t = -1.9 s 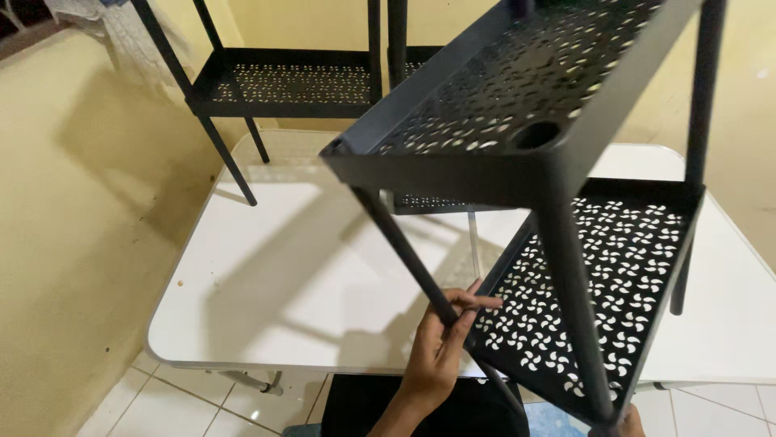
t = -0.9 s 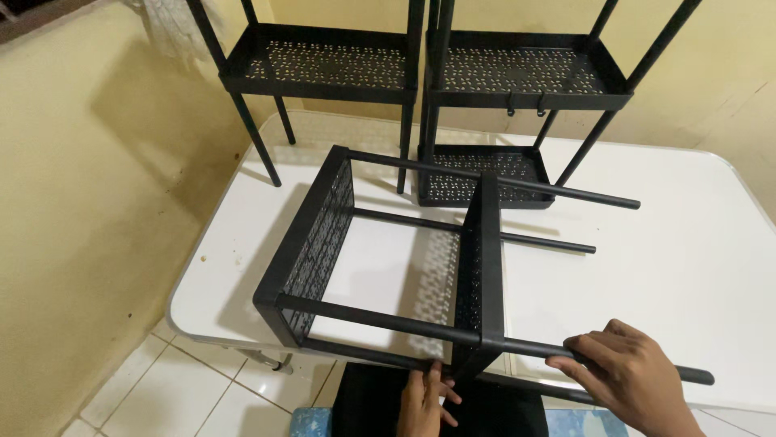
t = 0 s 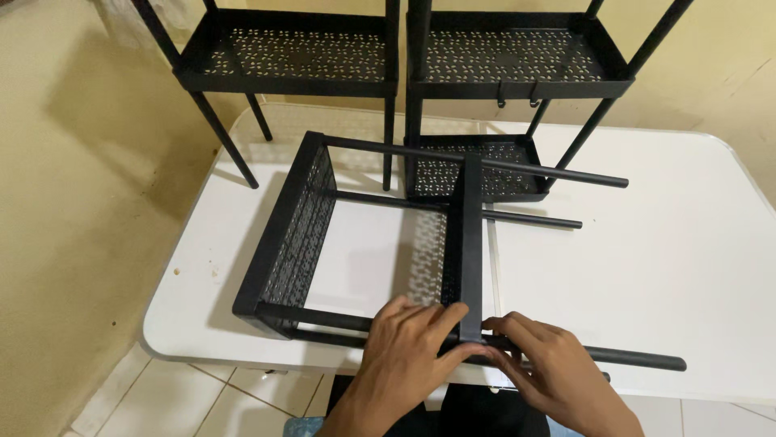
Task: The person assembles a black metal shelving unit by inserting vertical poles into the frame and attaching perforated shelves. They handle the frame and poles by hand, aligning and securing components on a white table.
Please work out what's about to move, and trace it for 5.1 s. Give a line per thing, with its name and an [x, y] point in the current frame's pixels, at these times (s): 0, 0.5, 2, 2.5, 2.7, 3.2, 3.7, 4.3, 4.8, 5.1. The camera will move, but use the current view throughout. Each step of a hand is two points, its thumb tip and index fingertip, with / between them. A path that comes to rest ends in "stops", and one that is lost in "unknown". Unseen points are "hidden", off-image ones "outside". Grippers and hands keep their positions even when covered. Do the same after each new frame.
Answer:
black pole: [584, 353] [603, 353] [534, 233] [534, 233] [534, 233] [534, 233] [534, 233] [534, 233] [534, 233] [530, 259]
black pole: [541, 371] [539, 361] [535, 358] [540, 353] [543, 346] [544, 351] [547, 348] [540, 357] [541, 310] [543, 286]
left hand: [484, 353]/[461, 311] [472, 349]/[452, 312] [471, 345]/[449, 305] [468, 337]/[449, 299] [469, 338]/[449, 299] [470, 340]/[452, 300] [471, 344]/[453, 303] [466, 334]/[447, 299] [471, 341]/[451, 304] [468, 341]/[449, 304]
right hand: [488, 353]/[486, 329] [506, 364]/[491, 337] [462, 359]/[475, 351] [468, 355]/[460, 345] [468, 355]/[467, 353] [468, 354]/[460, 351] [459, 353]/[471, 353] [472, 359]/[484, 349] [486, 301]/[488, 268] [484, 261]/[502, 233]

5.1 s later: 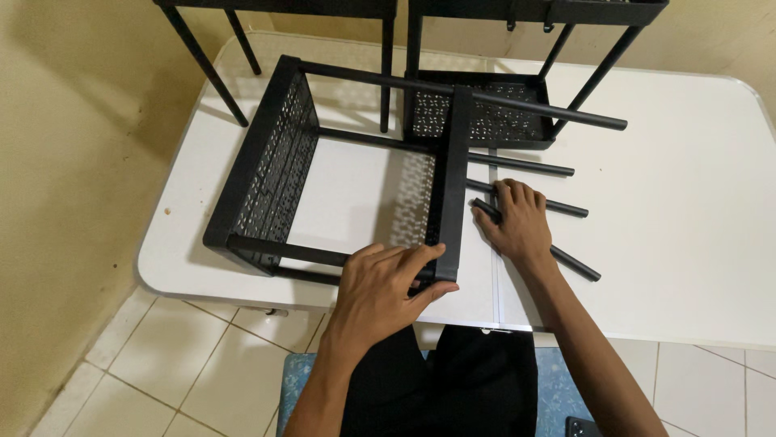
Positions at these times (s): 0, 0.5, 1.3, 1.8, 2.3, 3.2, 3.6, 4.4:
black two-shelf rack frame: [354, 176] [352, 175] [350, 169] [353, 172] [347, 179] [350, 173] [353, 173] [315, 188]
black pole: [525, 199] [522, 204] [536, 194] [547, 194] [537, 204] [542, 199] [542, 205] [535, 161]
black pole: [536, 240] [537, 235] [545, 230] [525, 199] [531, 203] [533, 194] [536, 200] [527, 160]
left hand: [454, 291]/[436, 253] [456, 293]/[434, 254] [452, 290]/[431, 253] [458, 286]/[435, 250] [454, 292]/[433, 254] [456, 279]/[432, 246] [456, 281]/[431, 243] [425, 302]/[404, 267]
right hand: [477, 213]/[499, 184] [480, 207]/[499, 200] [490, 211]/[501, 195] [494, 215]/[483, 194] [497, 213]/[502, 178] [505, 211]/[498, 177] [501, 208]/[498, 183] [510, 178]/[487, 152]

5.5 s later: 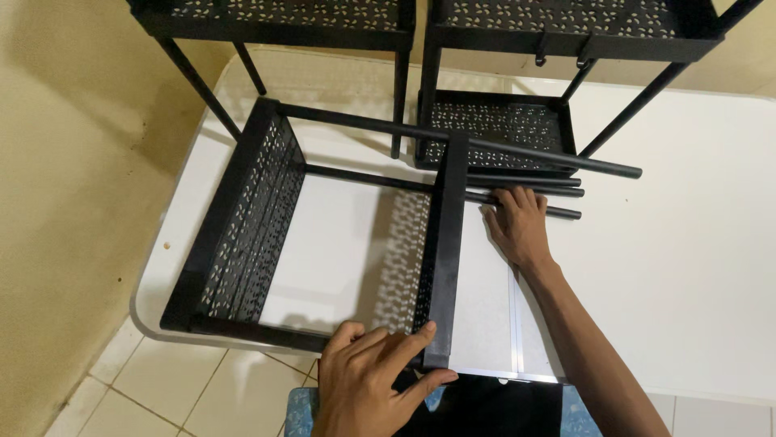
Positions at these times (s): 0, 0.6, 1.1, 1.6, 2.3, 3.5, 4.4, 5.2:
black two-shelf rack frame: [337, 231] [337, 238] [329, 249] [344, 257] [336, 260] [330, 260] [320, 257] [319, 256]
black pole: [521, 205] [530, 217] [532, 231] [539, 256] [559, 269] [543, 254] [531, 198] hidden
black pole: [555, 158] [555, 158] [555, 158] [555, 158] [555, 158] [555, 158] [555, 158] [573, 215]
left hand: [452, 377]/[426, 330] [442, 384]/[418, 333] [429, 404]/[407, 347] [465, 358]/[426, 260] [480, 218]/[484, 171] [481, 225]/[484, 180] [476, 211]/[473, 171] [479, 207]/[473, 169]
right hand: [486, 212]/[494, 192] [478, 209]/[483, 200] [484, 217]/[485, 216] [504, 243]/[500, 232] [507, 257]/[504, 235] [533, 261]/[523, 251] [517, 207]/[520, 182] [502, 182]/[513, 205]

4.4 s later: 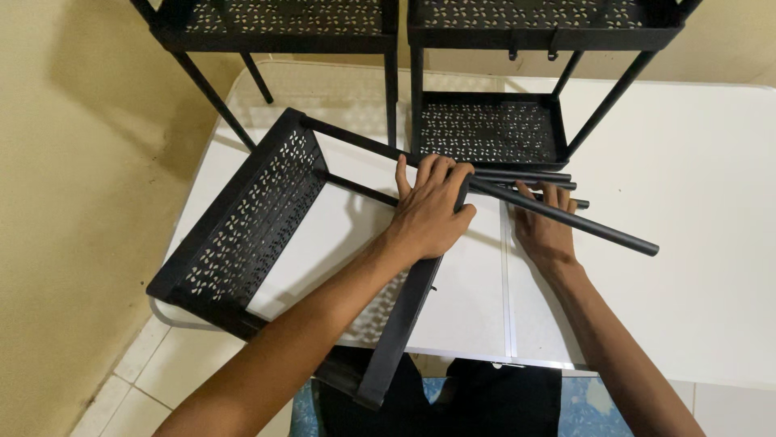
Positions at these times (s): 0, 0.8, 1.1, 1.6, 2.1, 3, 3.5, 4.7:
black two-shelf rack frame: [318, 252] [317, 252] [316, 251] [319, 248] [317, 251] [323, 252] [327, 249] [358, 267]
black pole: [525, 197] hidden hidden hidden hidden [510, 228] stops
black pole: [566, 217] [563, 212] [561, 209] [559, 207] [569, 213] [512, 211] [524, 232] [524, 232]
left hand: [470, 209]/[467, 170] [472, 205]/[467, 168] [470, 204]/[466, 167] [472, 205]/[468, 168] [471, 205]/[469, 169] [474, 205]/[470, 167] [481, 196]/[469, 143] [408, 395]/[361, 354]
right hand: [515, 207]/[518, 182] [496, 181]/[508, 204] [498, 197]/[508, 188] [493, 191]/[492, 202] [496, 201]/[502, 191] [484, 224]/[480, 187] [499, 240]/[509, 212] [433, 384]/[442, 353]

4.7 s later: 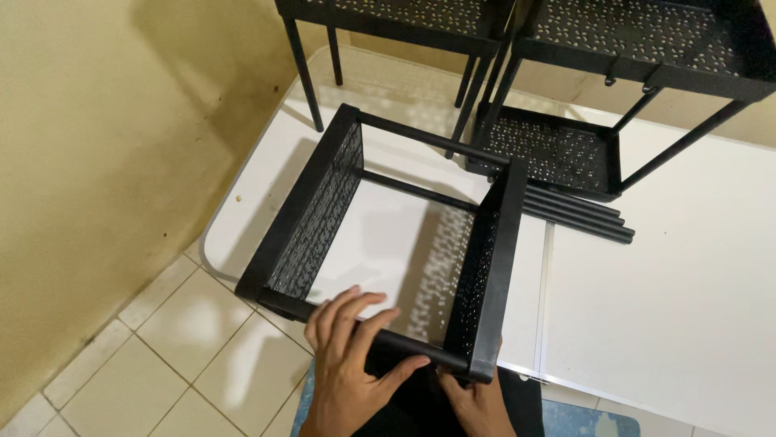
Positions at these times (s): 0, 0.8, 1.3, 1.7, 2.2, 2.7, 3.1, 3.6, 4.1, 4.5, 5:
black two-shelf rack frame: [394, 243] [403, 238] [394, 242] [389, 240] [408, 239] [420, 235] [419, 234] [413, 237] [413, 232] [408, 233] [404, 234]
left hand: [427, 359]/[390, 314] [334, 344]/[318, 333] [333, 348]/[313, 332] [330, 340]/[307, 325] [346, 345]/[345, 348] [351, 332]/[333, 304] [353, 333]/[336, 307] [408, 361]/[394, 329] [487, 338]/[479, 341] [500, 335]/[485, 319] [487, 349]/[444, 338]
right hand: [442, 369]/[455, 343] [483, 334]/[487, 322] [477, 331]/[481, 321] [472, 334]/[473, 328] [489, 330]/[499, 311] [521, 309]/[521, 274] [520, 312]/[525, 279] [515, 330]/[513, 321] [508, 321]/[519, 328] [511, 326]/[503, 314] [526, 337]/[509, 322]

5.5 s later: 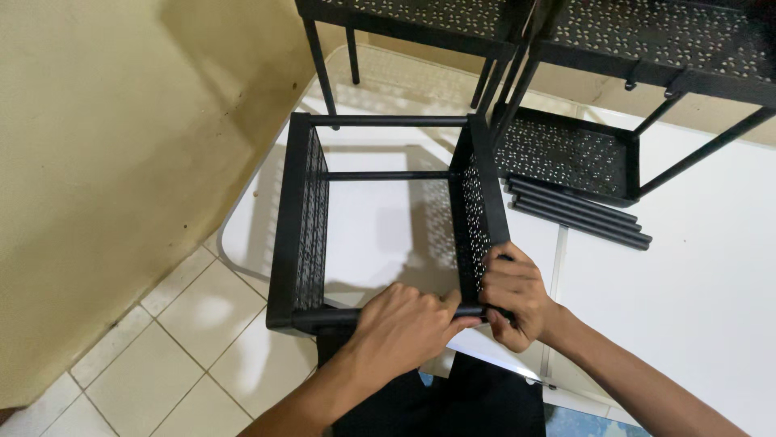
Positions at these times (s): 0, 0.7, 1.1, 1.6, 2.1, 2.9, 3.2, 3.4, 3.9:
black two-shelf rack frame: [388, 225] [396, 221] [392, 216] [397, 216] [411, 211] [408, 201] [409, 205] [408, 202] [399, 206]
left hand: [474, 329]/[437, 314] [277, 327]/[285, 278] [279, 371]/[341, 302] [365, 313]/[355, 305] [414, 303]/[365, 300] [453, 271]/[427, 282] [461, 298]/[439, 265] [423, 312]/[410, 278] [312, 235]/[283, 176]
right hand: [492, 314]/[488, 305] [516, 317]/[515, 272] [510, 331]/[471, 308] [512, 325]/[480, 301] [511, 272]/[505, 256] [509, 259]/[514, 242] [512, 268]/[517, 249] [516, 269]/[517, 252] [511, 278]/[509, 264]

